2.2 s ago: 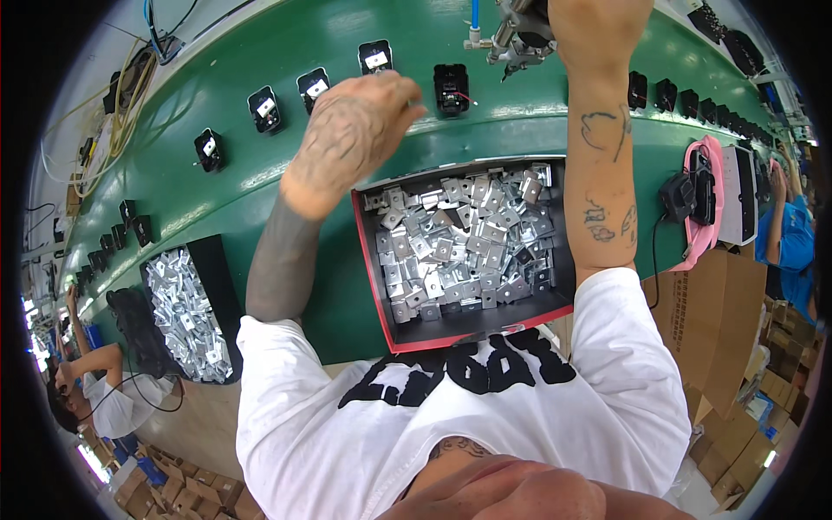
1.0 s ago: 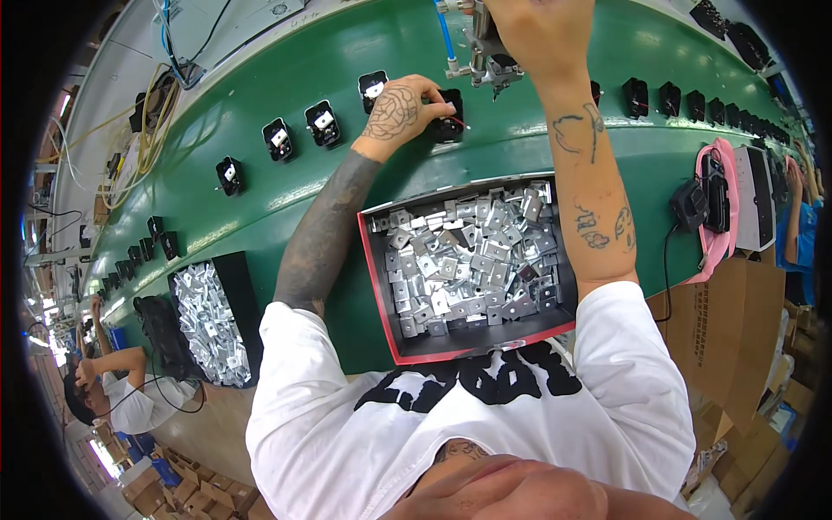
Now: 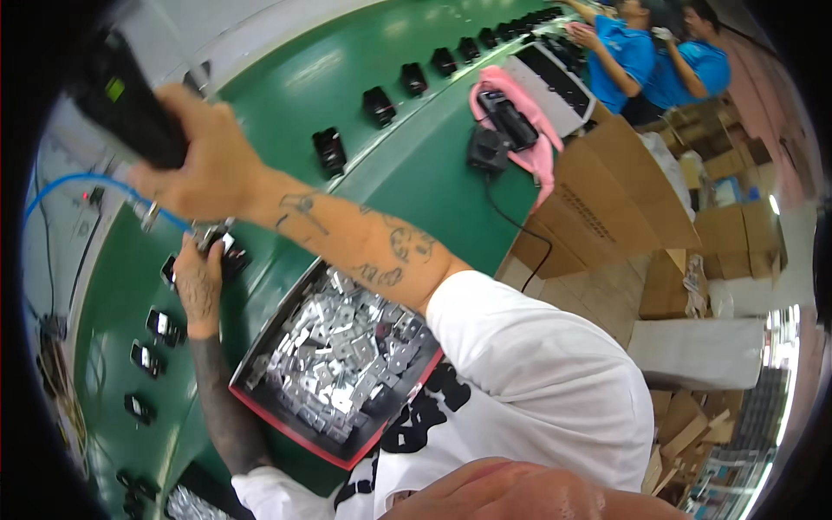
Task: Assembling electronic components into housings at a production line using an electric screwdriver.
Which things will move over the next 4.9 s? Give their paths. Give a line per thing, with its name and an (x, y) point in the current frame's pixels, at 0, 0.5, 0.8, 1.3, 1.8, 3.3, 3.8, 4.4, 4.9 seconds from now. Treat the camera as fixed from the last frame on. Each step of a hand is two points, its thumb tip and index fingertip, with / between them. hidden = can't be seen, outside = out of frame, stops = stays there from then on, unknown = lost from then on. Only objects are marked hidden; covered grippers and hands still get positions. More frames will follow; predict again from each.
black electric screwdriver: (153, 133) (167, 115) (168, 140) (194, 144) (194, 149) (155, 164) (156, 178) stops
black plastic housing: (229, 253) (196, 257) stops
small metal bracket: (226, 243) (191, 253) stops
left hand: (218, 247)/(205, 239) (115, 449)/(106, 436) outside unknown
right hand: (146, 181)/(149, 128) (144, 154)/(166, 92) (145, 170)/(163, 107) (141, 149)/(154, 115) (143, 151)/(152, 118) (148, 194)/(148, 143) (146, 212)/(142, 160) unknown

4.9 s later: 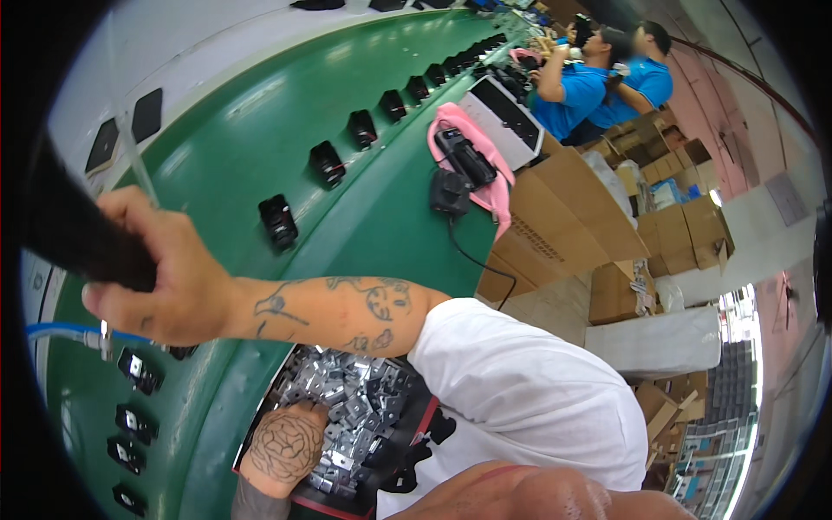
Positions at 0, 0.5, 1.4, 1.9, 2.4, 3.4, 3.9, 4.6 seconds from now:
left hand: (314, 427)/(307, 424) (309, 417)/(307, 409) (320, 426)/(314, 409) (311, 416)/(315, 409) (315, 417)/(315, 417) (323, 427)/(313, 408) stops

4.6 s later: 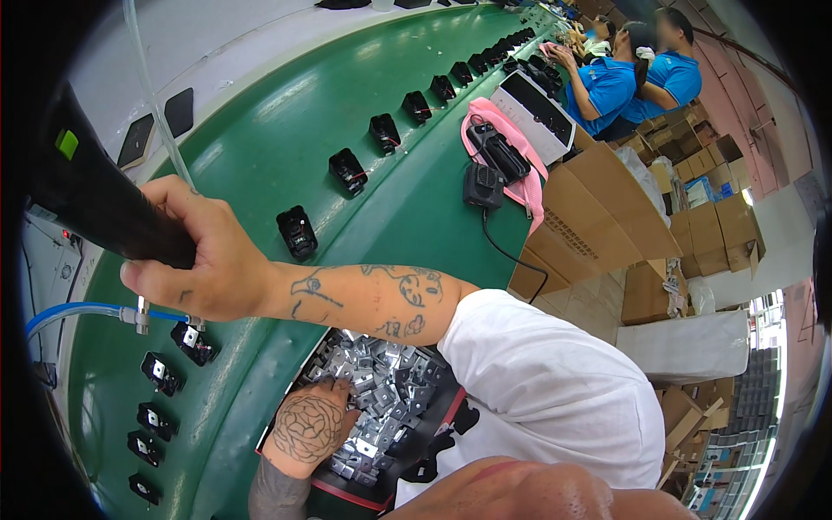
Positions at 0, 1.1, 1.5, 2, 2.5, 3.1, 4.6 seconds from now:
black electric screwdriver: (150, 234) (146, 232) (180, 199) (239, 139) (235, 154) (189, 218) (187, 196)
black plastic housing: (296, 231) (296, 231) (296, 231) (296, 231) (277, 257) (257, 270) (257, 269)
left hand: (353, 415)/(343, 393) (346, 410)/(338, 400) (352, 393)/(349, 387) (284, 284)/(266, 255) (293, 288)/(255, 247) (275, 296)/(225, 266) (272, 291)/(229, 262)
right hand: (145, 283)/(136, 225) (143, 286)/(134, 229) (147, 229)/(147, 188) (179, 123)/(192, 81) (174, 180)/(163, 131) (149, 231)/(132, 179) (125, 176)/(119, 117)

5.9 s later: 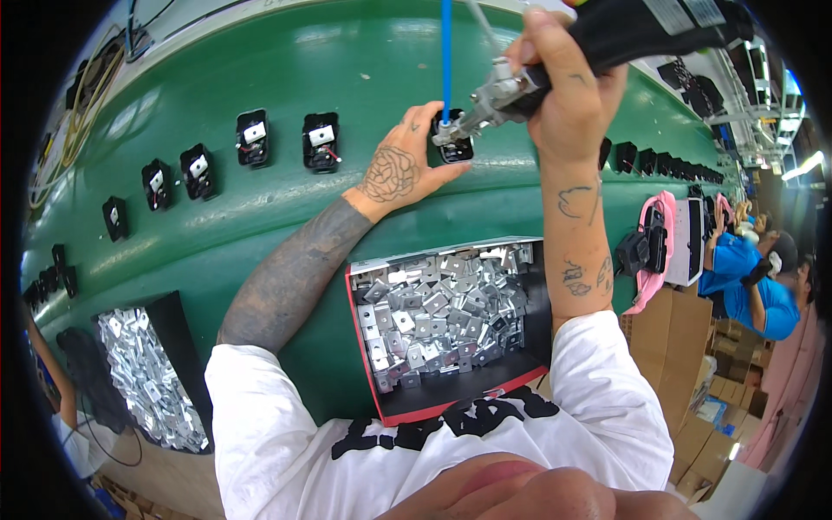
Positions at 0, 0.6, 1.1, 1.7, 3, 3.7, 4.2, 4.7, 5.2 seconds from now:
black electric screwdriver: (572, 62) (546, 45) (543, 76) (543, 81) (576, 33) (580, 62) (579, 68) (572, 25) (573, 28)
black plastic housing: (454, 136) (425, 148) (445, 142) (445, 145) (406, 134) (406, 134) (405, 138) (388, 138) (384, 140)
small metal bracket: hidden hidden hidden hidden hidden (400, 112) (404, 126) (385, 118) (382, 126)
left hand: (457, 165)/(442, 106) (439, 171)/(425, 121) (450, 172)/(441, 111) (449, 172)/(443, 114) (418, 309)/(422, 302) (389, 116)/(384, 112) (396, 133)/(392, 126) (380, 126)/(383, 107) (380, 127)/(378, 113)
right hand: (517, 19)/outside (480, 24)/outside (499, 28)/outside (496, 26)/(512, 2) (509, 24)/outside (543, 14)/(561, 13) (544, 17)/(564, 16) (516, 23)/(553, 10) (509, 23)/(549, 11)

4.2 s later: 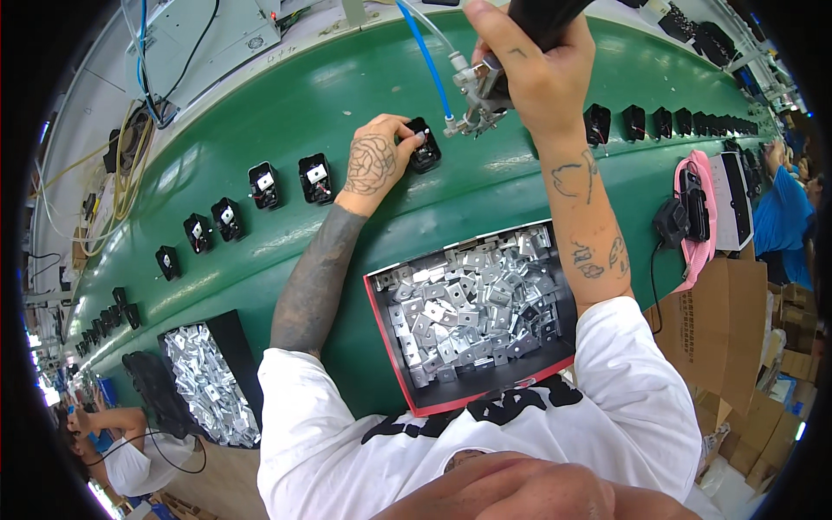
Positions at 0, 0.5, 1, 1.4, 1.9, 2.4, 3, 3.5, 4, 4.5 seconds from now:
black electric screwdriver: (523, 39) (498, 2) (499, 5) (500, 13) (492, 11) outside stops
black plastic housing: (422, 146) (411, 148) (408, 151) (386, 137) (388, 141) (390, 143) (389, 141) (368, 111) (375, 119) (380, 126)
small metal bracket: (421, 135) (410, 131) (408, 138) (389, 129) hidden hidden hidden hidden hidden hidden
left hand: (415, 143)/(410, 137) (402, 139)/(402, 121) (403, 140)/(399, 127) (379, 132)/(384, 114) (378, 132)/(382, 112) (379, 134)/(385, 113) (379, 135)/(386, 108) (455, 117)/(464, 96) (678, 187)/(685, 180) (386, 136)/(380, 128)
right hand: (476, 5)/outside (449, 21)/outside (443, 24)/outside (443, 30)/(472, 1) (436, 34)/(464, 3) outside unknown

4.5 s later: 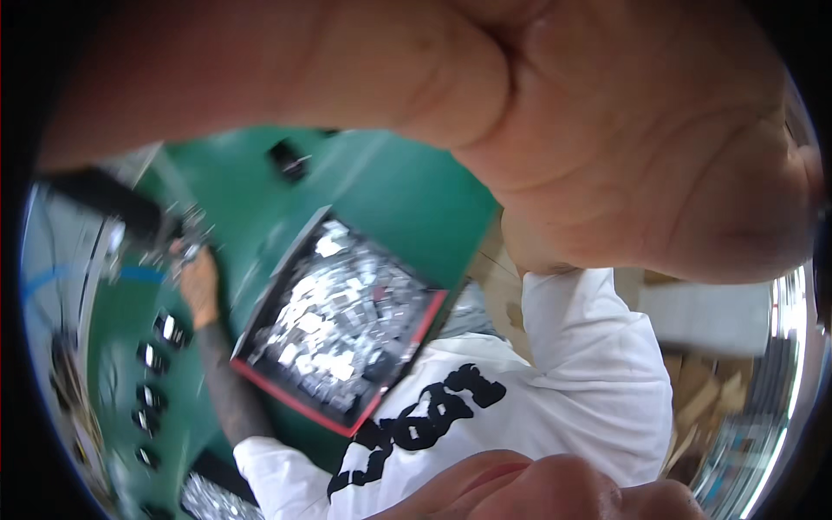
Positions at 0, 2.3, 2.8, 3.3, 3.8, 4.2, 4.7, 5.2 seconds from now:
black electric screwdriver: (123, 204) (123, 204) (114, 181) (222, 87) (187, 150) (144, 165) (160, 196) (180, 180)
black plastic housing: (192, 244) (181, 268) stops
black plastic housing: (289, 160) (289, 160) (289, 160) (281, 176) (257, 217) (251, 231) (248, 241) (251, 218)

